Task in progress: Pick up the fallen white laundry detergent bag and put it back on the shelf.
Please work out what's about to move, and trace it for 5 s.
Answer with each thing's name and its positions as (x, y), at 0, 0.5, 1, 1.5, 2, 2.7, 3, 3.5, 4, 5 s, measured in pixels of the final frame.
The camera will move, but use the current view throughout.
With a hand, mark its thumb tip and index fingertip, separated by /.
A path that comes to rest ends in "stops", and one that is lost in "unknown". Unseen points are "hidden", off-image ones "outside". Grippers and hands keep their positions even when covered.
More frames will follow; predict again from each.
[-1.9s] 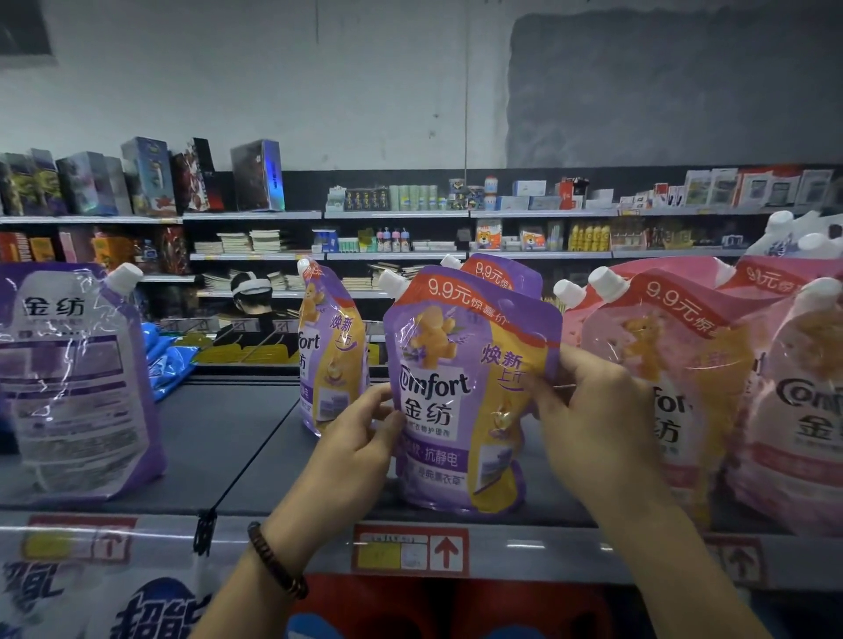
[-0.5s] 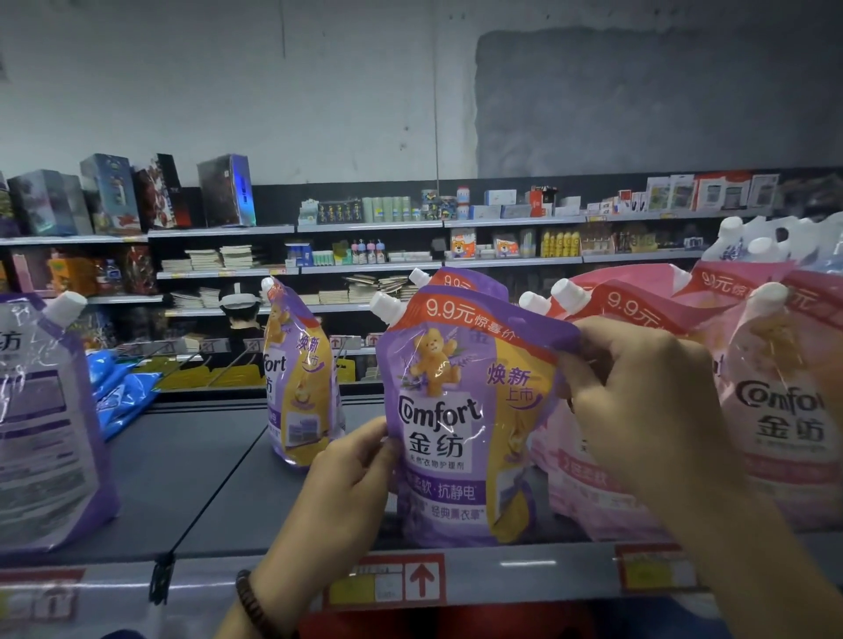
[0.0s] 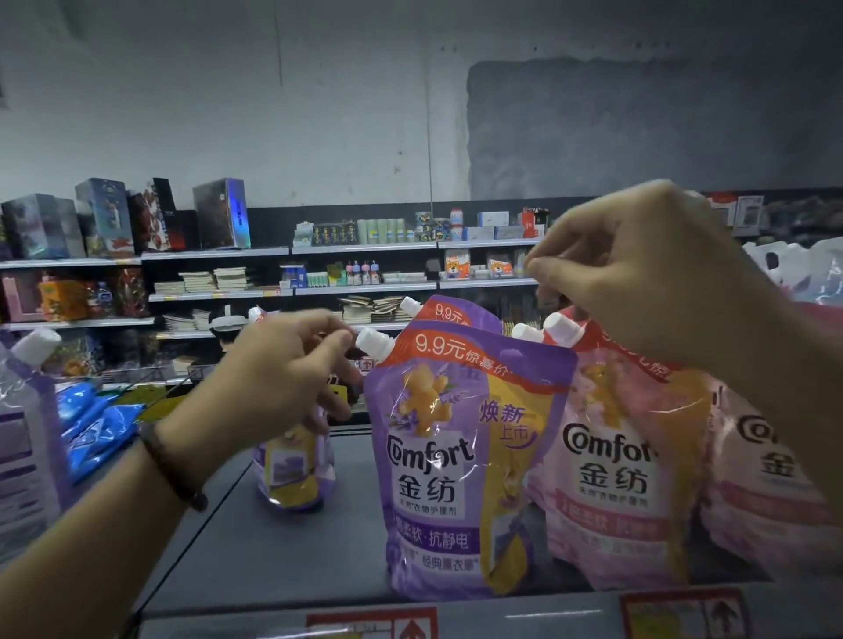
purple Comfort softener pouch: (458, 314) (454, 316) (453, 317) (448, 317) (433, 314) (432, 314) (429, 314) (427, 315) (389, 417) (389, 417)
purple Comfort softener pouch: (292, 441) (292, 441) (292, 441) (292, 441) (292, 441) (292, 441) (292, 441) (292, 441) (292, 441) (250, 404)
left hand: (348, 337)/(360, 350) (425, 300)/(423, 282) (431, 305)/(434, 311) (419, 303)/(420, 309) (396, 312)/(403, 315) (393, 313)/(400, 314) (387, 316)/(394, 320) (391, 313)/(390, 318) (328, 290)/(346, 297) (241, 321)/(270, 298)
right hand: (531, 259)/(531, 274) (475, 310)/(496, 310) (474, 332)/(489, 315) (487, 320)/(498, 304) (482, 317)/(486, 312) (487, 313)/(487, 311) (483, 307)/(481, 307) (479, 308)/(486, 321) (445, 282)/(461, 297) (238, 312)/(280, 321)

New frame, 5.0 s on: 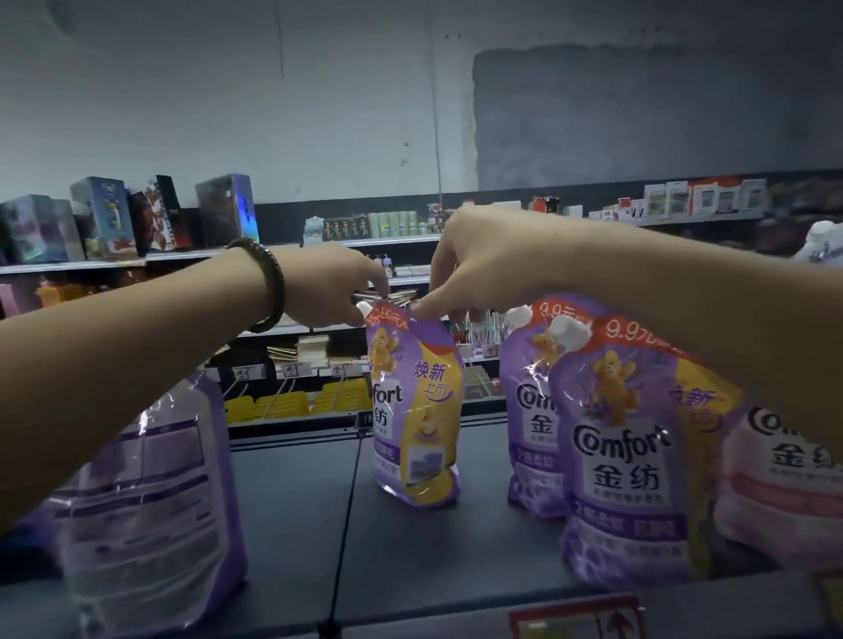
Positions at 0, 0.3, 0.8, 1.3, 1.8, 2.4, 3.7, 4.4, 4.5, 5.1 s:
purple Comfort softener pouch: (414, 402) (411, 403) (412, 404) (412, 401) (418, 409) (432, 415) (425, 426) stops
purple Comfort softener pouch: (145, 494) (145, 494) (145, 494) (145, 494) (145, 494) (145, 494) (136, 479) (142, 469) (142, 466) (175, 466)
left hand: (369, 317)/(389, 292) (378, 317)/(390, 307) (384, 306)/(389, 310) (380, 310)/(379, 317) (386, 309)/(389, 314) (396, 308)/(400, 319) (194, 328)/(183, 353) (212, 361)/(184, 364) (218, 355)/(184, 361) (212, 344)/(176, 349)
right hand: (409, 306)/(446, 314) (405, 327)/(435, 330) (431, 314)/(441, 304) (459, 316)/(467, 296) (470, 313)/(483, 305) (481, 312)/(486, 303) (226, 349)/(259, 356) (186, 422)/(204, 398) (191, 427)/(208, 399) (141, 463)/(184, 405)

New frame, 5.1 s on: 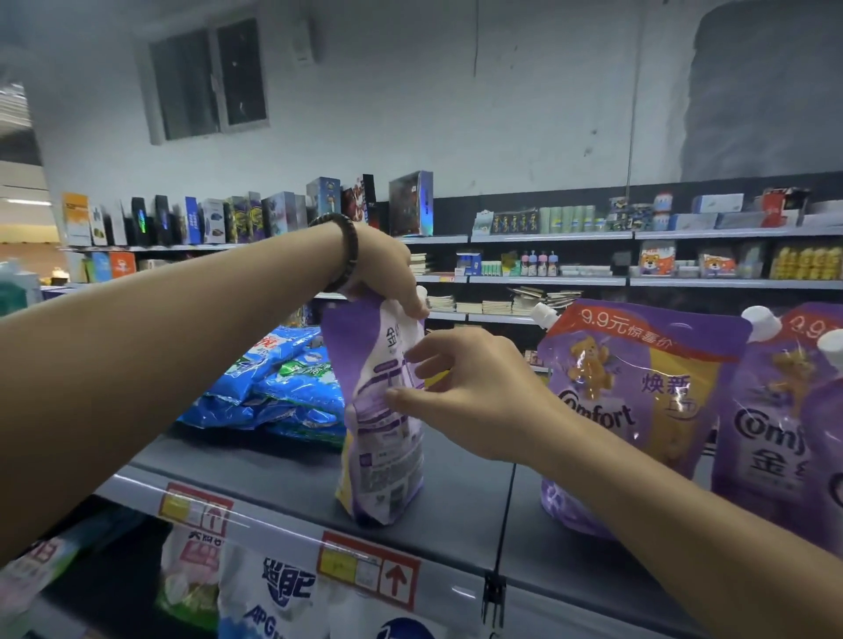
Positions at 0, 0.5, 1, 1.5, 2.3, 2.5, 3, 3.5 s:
purple Comfort softener pouch: (378, 406) (387, 410) (389, 413) (412, 409) (493, 418) (523, 428) (597, 453) (653, 464)
right hand: (384, 390)/(406, 355) (321, 348)/(387, 321) (377, 314)/(392, 335) (409, 307)/(422, 322) (574, 311)/(575, 319) (616, 309)/(609, 314) (705, 322)/(713, 319) (752, 338)/(785, 325)

